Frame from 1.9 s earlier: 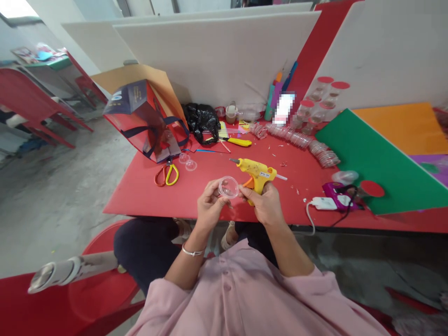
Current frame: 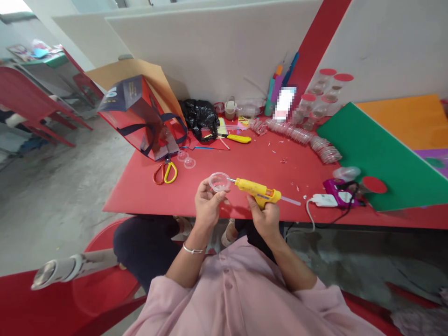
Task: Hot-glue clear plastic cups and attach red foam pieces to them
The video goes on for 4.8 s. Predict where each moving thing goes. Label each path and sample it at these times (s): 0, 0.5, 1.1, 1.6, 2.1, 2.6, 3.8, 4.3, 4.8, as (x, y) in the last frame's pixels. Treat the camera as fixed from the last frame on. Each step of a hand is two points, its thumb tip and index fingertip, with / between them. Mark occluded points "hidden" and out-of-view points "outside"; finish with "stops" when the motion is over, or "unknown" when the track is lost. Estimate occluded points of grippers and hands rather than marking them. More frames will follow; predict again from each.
yellow hot glue gun: (258, 191) (256, 194) (258, 192) (249, 195) (258, 189) (259, 188) (257, 190) (256, 193) (261, 185)

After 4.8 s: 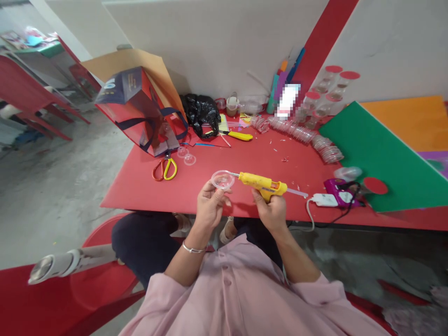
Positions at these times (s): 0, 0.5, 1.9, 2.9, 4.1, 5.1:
small clear plastic cup: (223, 181) (224, 180) (224, 184) (224, 183) (226, 188) (225, 191)
left hand: (225, 188)/(222, 180) (227, 190)/(220, 176) (225, 191)/(222, 179) (221, 188)/(226, 179) (219, 189)/(230, 187) (220, 190)/(230, 191)

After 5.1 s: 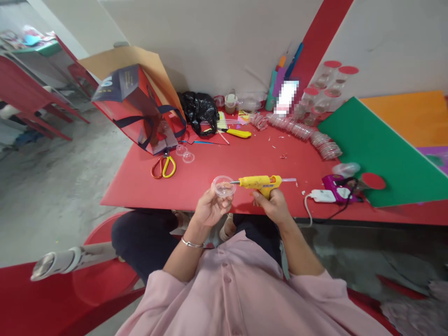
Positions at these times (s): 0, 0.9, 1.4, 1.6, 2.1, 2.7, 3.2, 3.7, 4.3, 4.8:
left hand: (218, 186)/(228, 187) (223, 189)/(218, 178) (220, 192)/(219, 180) (214, 190)/(213, 179) (217, 190)/(219, 180) (217, 191)/(219, 181) (217, 191)/(219, 181) (216, 191)/(219, 182) (214, 192)/(216, 181) (212, 191)/(214, 180)

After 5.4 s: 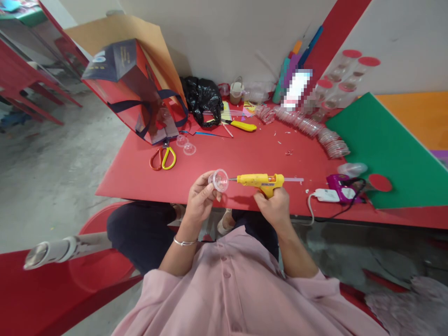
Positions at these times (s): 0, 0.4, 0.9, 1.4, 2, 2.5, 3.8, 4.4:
yellow hot glue gun: (261, 181) (260, 184) (260, 186) (262, 183) (260, 187) (258, 190) (259, 183) (261, 179)
right hand: (259, 193)/(258, 194) (258, 194)/(259, 197) (257, 197)/(258, 201) (261, 193)/(260, 194) (258, 198)/(262, 204) (257, 200)/(263, 207) (258, 195)/(263, 203) (260, 192)/(261, 197)

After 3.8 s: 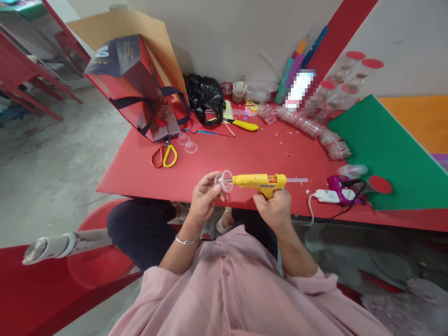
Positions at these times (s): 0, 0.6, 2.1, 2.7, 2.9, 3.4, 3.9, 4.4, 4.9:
yellow hot glue gun: (261, 182) (263, 178) (266, 160) stops
small clear plastic cup: (225, 181) (226, 182) (221, 170) (221, 171) (221, 171) (221, 171) (221, 171) (219, 171) (210, 173)
left hand: (221, 187)/(221, 174) (222, 187)/(223, 175) (222, 174)/(220, 165) (222, 174)/(220, 166) (223, 174)/(221, 167) (223, 175)/(221, 167) (223, 175)/(221, 167) (222, 175)/(220, 169) (214, 177)/(208, 155)
right hand: (260, 194)/(265, 202) (261, 191)/(263, 196) (245, 172)/(241, 166) (240, 174)/(236, 169) (241, 174)/(235, 169) (241, 174)/(236, 169) (240, 174)/(236, 170) (232, 179)/(226, 159) (228, 180)/(216, 163)

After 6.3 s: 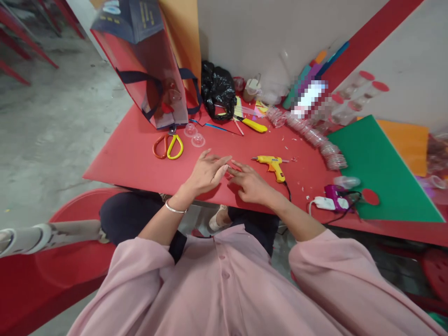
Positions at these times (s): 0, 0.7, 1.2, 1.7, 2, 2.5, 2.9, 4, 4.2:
left hand: (225, 168)/(233, 158) (232, 165)/(226, 171) (232, 165)/(224, 172) (233, 167)/(227, 173) (227, 169)/(229, 171) (216, 173)/(230, 162) (214, 178)/(229, 168) (216, 185)/(217, 187) (216, 185)/(216, 187)

